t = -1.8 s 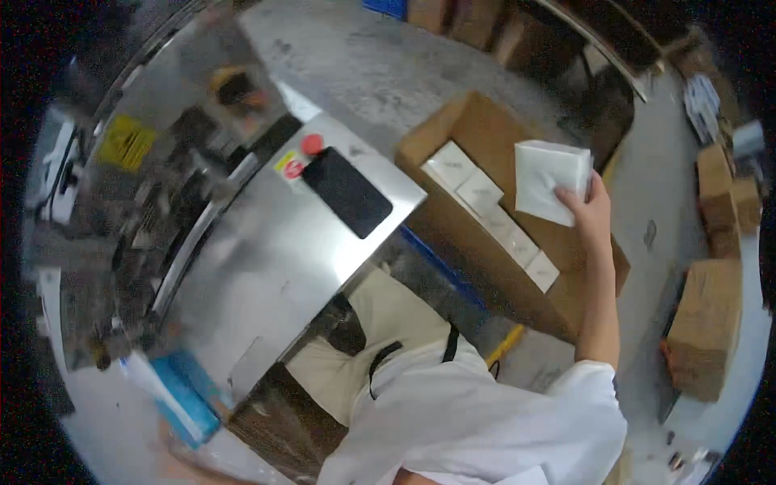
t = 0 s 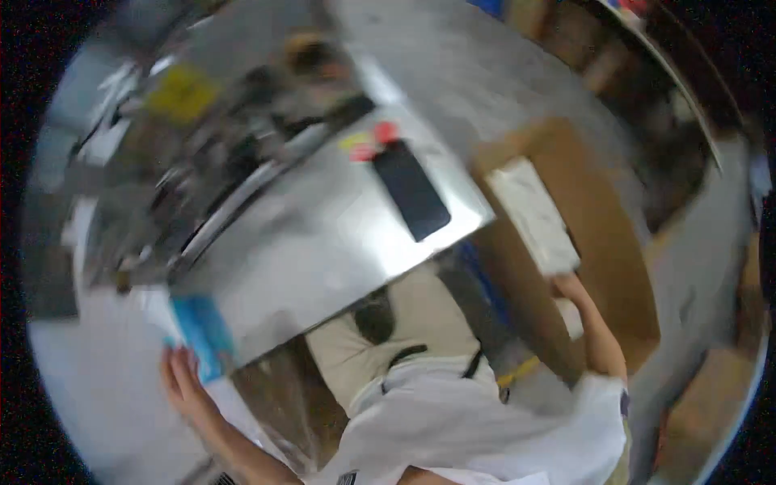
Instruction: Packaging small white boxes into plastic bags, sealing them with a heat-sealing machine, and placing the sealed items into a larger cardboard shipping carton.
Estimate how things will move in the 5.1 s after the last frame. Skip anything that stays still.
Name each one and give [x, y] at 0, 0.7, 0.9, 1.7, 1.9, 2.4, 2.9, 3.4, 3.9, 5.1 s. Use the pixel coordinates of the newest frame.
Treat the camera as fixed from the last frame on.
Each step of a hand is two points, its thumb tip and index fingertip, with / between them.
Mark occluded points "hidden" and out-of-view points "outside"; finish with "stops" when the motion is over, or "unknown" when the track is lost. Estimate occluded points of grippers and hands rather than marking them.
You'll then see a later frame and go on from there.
clear plastic bag: hidden [162, 323] [206, 333] [314, 359] [313, 366] [268, 261] [246, 221] [246, 217] [253, 211] hidden
left hand: [176, 360]/[172, 347] [145, 329]/[144, 323] [217, 341]/[215, 327] [308, 362]/[308, 339] [308, 390]/[308, 375] [235, 258]/[240, 257] [220, 197]/[218, 188] [288, 284]/[255, 272] [281, 285]/[246, 277] [235, 267]/[221, 264]
right hand: [554, 277]/[557, 287] [527, 202]/[530, 177] [322, 283]/[287, 240] [327, 353]/[321, 345] [349, 385]/[345, 376] [281, 223]/[290, 219] [246, 191]/[244, 173] [240, 190]/[231, 169] [238, 179]/[229, 159] [274, 216]/[285, 183]

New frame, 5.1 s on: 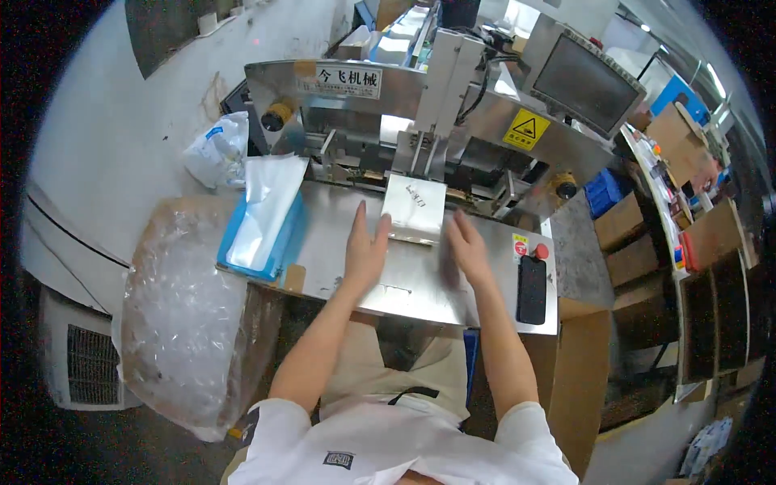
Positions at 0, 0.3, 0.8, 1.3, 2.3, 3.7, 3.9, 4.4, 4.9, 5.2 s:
white rectangular pack: [413, 209] [409, 224] [546, 336] [546, 421] hidden hidden hidden hidden hidden hidden
clear plastic bag: hidden hidden hidden hidden [253, 206] [424, 323] [418, 317] [410, 199] [405, 209] [406, 203]
left hand: [396, 224]/[370, 207] [401, 225]/[387, 220] [434, 211]/[426, 198] [420, 197]/[411, 194] [243, 185]/[235, 187] [406, 327]/[405, 317] [395, 295]/[390, 292] [404, 162]/[400, 157] [422, 279]/[406, 246] [421, 278]/[404, 244]
right hand: [452, 224]/[463, 212] [433, 239]/[448, 210] [558, 359]/[573, 332] [552, 425]/[563, 415] [562, 352]/[564, 344] [453, 340]/[453, 334] [455, 307]/[456, 305] [452, 172]/[453, 174] [425, 185]/[429, 165] [425, 180]/[430, 160]

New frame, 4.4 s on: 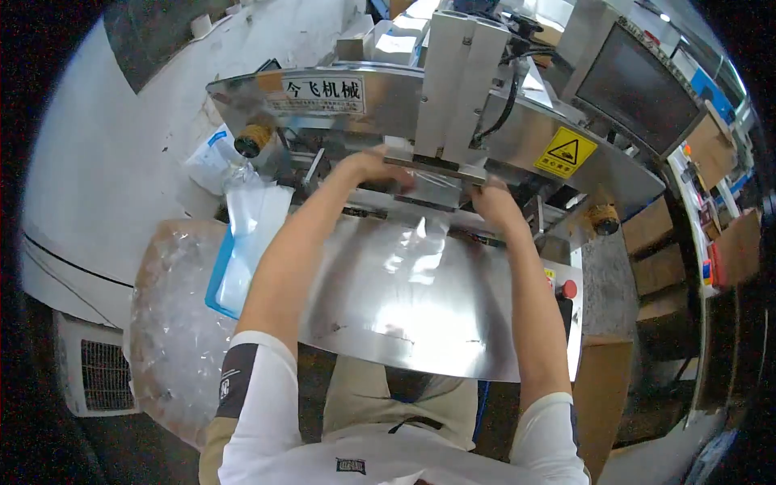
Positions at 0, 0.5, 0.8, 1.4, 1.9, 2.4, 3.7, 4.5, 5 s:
white rectangular pack: hidden hidden hidden hidden [418, 250] [418, 250] [578, 459] [536, 472] [546, 442]
left hand: [414, 183]/[412, 173] [431, 324]/[415, 285] [429, 325]/[411, 287] [419, 314]/[385, 274] unknown
right hand: [472, 193]/[474, 194] [440, 209]/[445, 185] [440, 203]/[447, 178] [450, 192]/[452, 168] [479, 253]/[483, 228] [472, 301]/[472, 286] [569, 465]/[593, 450] [521, 464]/[520, 464] [543, 430]/[552, 426]

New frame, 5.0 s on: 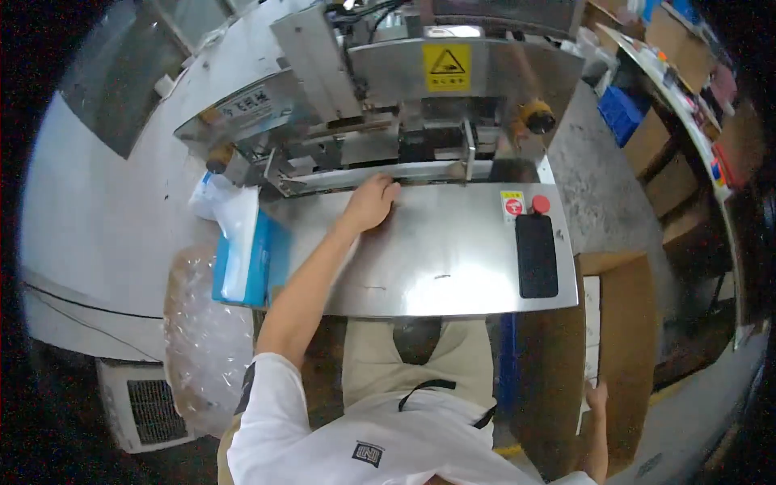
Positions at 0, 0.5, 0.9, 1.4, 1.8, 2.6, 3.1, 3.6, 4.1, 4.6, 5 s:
clear plastic bag: hidden hidden [243, 221] [360, 312] [378, 322] [383, 229] [388, 195] [382, 196] [384, 188] hidden hidden
left hand: [387, 189]/[383, 189] [223, 263]/[208, 253] [224, 210]/[226, 211] [340, 308]/[341, 301] [366, 326]/[360, 293] [362, 202]/[359, 210] [376, 171]/[369, 159] [403, 268]/[381, 239] [393, 263]/[368, 235] [380, 258]/[349, 232] [375, 257]/[346, 234]
right hand: [585, 378]/[594, 372] [634, 321]/[646, 310] [606, 269]/[613, 250] [381, 299]/[381, 275] [401, 324]/[404, 317] [420, 200]/[425, 200] [389, 174]/[391, 156] [394, 163]/[394, 144] [393, 149]/[394, 135] [397, 165]/[396, 139] [438, 246]/[442, 215]

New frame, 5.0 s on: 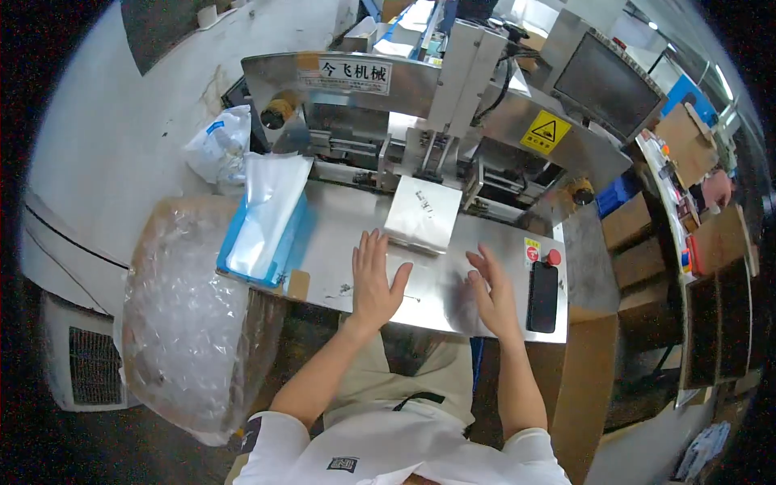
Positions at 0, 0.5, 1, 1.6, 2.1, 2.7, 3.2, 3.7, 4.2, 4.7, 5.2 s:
white rectangular pack: [422, 215] [425, 216] [440, 243] [607, 296] hidden hidden hidden hidden hidden hidden hidden
clear plastic bag: hidden hidden hidden hidden hidden [261, 194] [345, 238] [415, 351] [433, 361] [439, 345] [424, 319]
left hand: [412, 267]/[388, 237] [407, 208]/[392, 199] [420, 268]/[408, 226] [412, 174]/[413, 176] [227, 211]/[228, 214] [256, 176]/[246, 167] [362, 241]/[365, 229] [407, 318]/[398, 326] [438, 341]/[455, 317] [429, 344]/[431, 329] [395, 293]/[386, 295]
right hand: [478, 272]/[486, 245] [452, 219]/[458, 209] [441, 275]/[472, 224] [622, 314]/[615, 300] [593, 176]/[588, 174] [602, 227]/[598, 223] [499, 297]/[526, 253] [455, 333]/[460, 329] [449, 343]/[451, 336] [452, 336]/[455, 331] [469, 307]/[464, 305]

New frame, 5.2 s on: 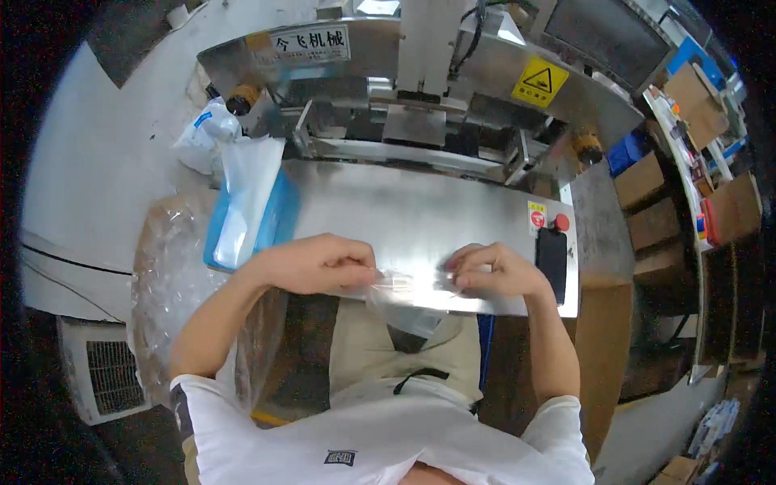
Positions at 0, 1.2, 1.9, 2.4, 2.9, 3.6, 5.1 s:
white rectangular pack: hidden hidden hidden hidden [404, 183] [404, 183] [589, 385]
clear plastic bag: [412, 301] [417, 175] [412, 180] [414, 172] hidden hidden hidden
left hand: [375, 276]/[368, 278] [402, 136]/[394, 131] [420, 257]/[400, 223] [419, 256]/[395, 221] [414, 253]/[385, 212] [398, 242]/[362, 207] [346, 145]/[333, 141]
right hand: [463, 284]/[459, 282] [462, 145]/[462, 144] [423, 146]/[432, 122] [429, 137]/[437, 112] [433, 137]/[439, 113] [469, 249]/[470, 226] [589, 399]/[620, 386]

